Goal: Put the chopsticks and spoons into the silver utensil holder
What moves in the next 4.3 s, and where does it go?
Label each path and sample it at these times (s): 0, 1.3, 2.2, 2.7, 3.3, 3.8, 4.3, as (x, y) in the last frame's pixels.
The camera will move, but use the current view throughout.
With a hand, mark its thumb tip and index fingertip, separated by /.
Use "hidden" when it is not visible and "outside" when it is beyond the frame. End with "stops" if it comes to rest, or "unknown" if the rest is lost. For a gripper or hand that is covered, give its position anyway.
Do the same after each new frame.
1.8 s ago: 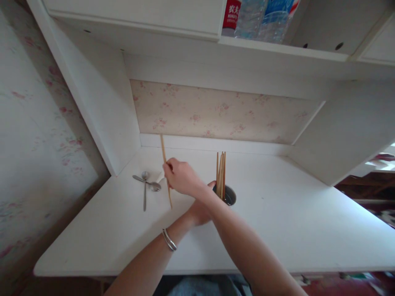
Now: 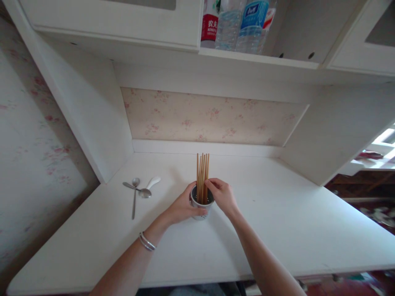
small round metal spoon: (135, 198) (135, 198) (150, 193) (165, 185) (191, 170) (196, 181) (194, 178)
large metal spoon: (138, 190) hidden (155, 191) stops
right hand: (207, 180)/(204, 183) (206, 201)/(207, 187) stops

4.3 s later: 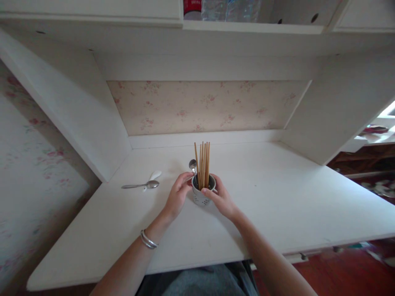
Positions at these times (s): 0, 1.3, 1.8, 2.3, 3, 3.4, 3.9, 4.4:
silver utensil holder: (203, 191) (190, 185) (192, 186) (196, 188) (196, 188) (197, 189) (201, 190) (206, 188)
large metal spoon: (141, 185) (131, 186) (123, 200) (212, 166) (213, 171) stops
left hand: (192, 184)/(194, 173) (206, 200)/(200, 177) (206, 201)/(200, 179) (206, 202)/(197, 180) (205, 203)/(197, 180) (205, 203)/(198, 180) (159, 180)/(156, 173) (151, 176)/(149, 180)
right hand: (204, 189)/(206, 176) (137, 193)/(137, 193) (131, 190)/(123, 191) (213, 169)/(211, 165) (211, 173)/(217, 177) (208, 176)/(214, 175) (204, 184)/(215, 168) (198, 192)/(211, 168)

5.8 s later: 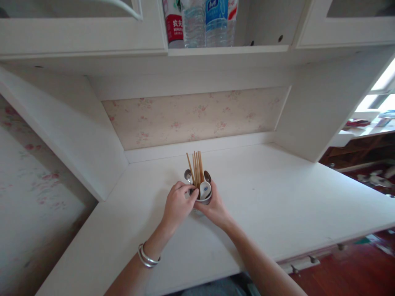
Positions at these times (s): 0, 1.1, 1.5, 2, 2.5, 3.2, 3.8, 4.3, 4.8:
silver utensil holder: (202, 199) (248, 169) stops
bunch of wooden chopsticks: (197, 170) (254, 148) stops
small round metal spoon: (189, 178) (245, 153) stops
large metal spoon: (207, 178) (261, 155) stops
white ceramic spoon: (204, 191) (256, 162) stops
left hand: (196, 189)/(196, 188) (194, 210)/(196, 211) (194, 210)/(197, 211) (194, 210)/(196, 211) (190, 214)/(195, 212) stops
right hand: (194, 202)/(205, 176) (247, 169)/(257, 162) (249, 176)/(263, 168) (192, 196)/(192, 194) (183, 200)/(184, 210) stops

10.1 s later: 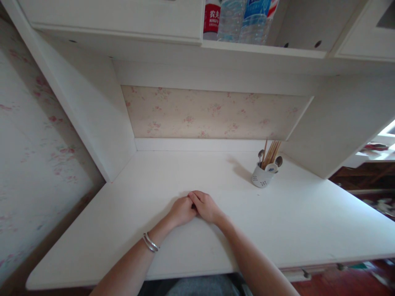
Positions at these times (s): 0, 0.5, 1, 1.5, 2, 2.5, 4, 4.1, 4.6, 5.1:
silver utensil holder: (262, 175) (262, 175) (262, 175) (262, 175) (262, 175) (262, 175) (262, 175) (263, 174) (238, 176) (184, 202)
bunch of wooden chopsticks: (270, 154) (270, 154) (270, 154) (270, 154) (270, 154) (270, 154) (270, 154) (270, 154) (235, 152) (166, 176)
small round metal spoon: (260, 156) (260, 156) (260, 156) (260, 156) (260, 156) (260, 156) (260, 156) (260, 156) (231, 157) hidden
large metal spoon: (278, 162) (278, 162) (278, 162) (278, 162) (278, 162) (278, 162) (278, 162) (278, 162) (244, 157) hidden
white ceramic spoon: (271, 168) (271, 168) (271, 168) (271, 168) (271, 168) (271, 168) (271, 168) (271, 168) (243, 165) hidden
left hand: (195, 208)/(198, 207) (195, 209)/(199, 207) (196, 208)/(199, 207) (196, 208)/(198, 207) (195, 208)/(199, 207) (195, 208)/(199, 208) (201, 206)/(203, 208) (202, 206)/(203, 208) (200, 194)/(199, 187) (167, 173)/(180, 173)
right hand: (191, 193)/(189, 203) (191, 193)/(189, 203) (191, 193)/(189, 202) (191, 193)/(189, 202) (191, 193)/(190, 203) (191, 193)/(190, 203) (254, 178)/(275, 174) (253, 176)/(273, 174) (233, 179)/(240, 172) (192, 192)/(180, 203)

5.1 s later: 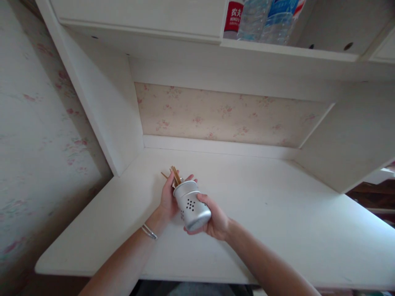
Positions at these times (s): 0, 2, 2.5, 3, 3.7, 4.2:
silver utensil holder: (193, 206) (231, 185) (236, 178) (231, 167) (195, 146) (179, 142)
bunch of wooden chopsticks: (175, 176) hidden (170, 159) (167, 157) (161, 162) (161, 162)
small round metal spoon: hidden hidden hidden (162, 153) (155, 158) (155, 158)
right hand: (198, 195)/(185, 205) (232, 195)/(218, 198) (238, 192)/(222, 192) (222, 184)/(223, 176) (189, 160)/(195, 150) (175, 158)/(185, 148)

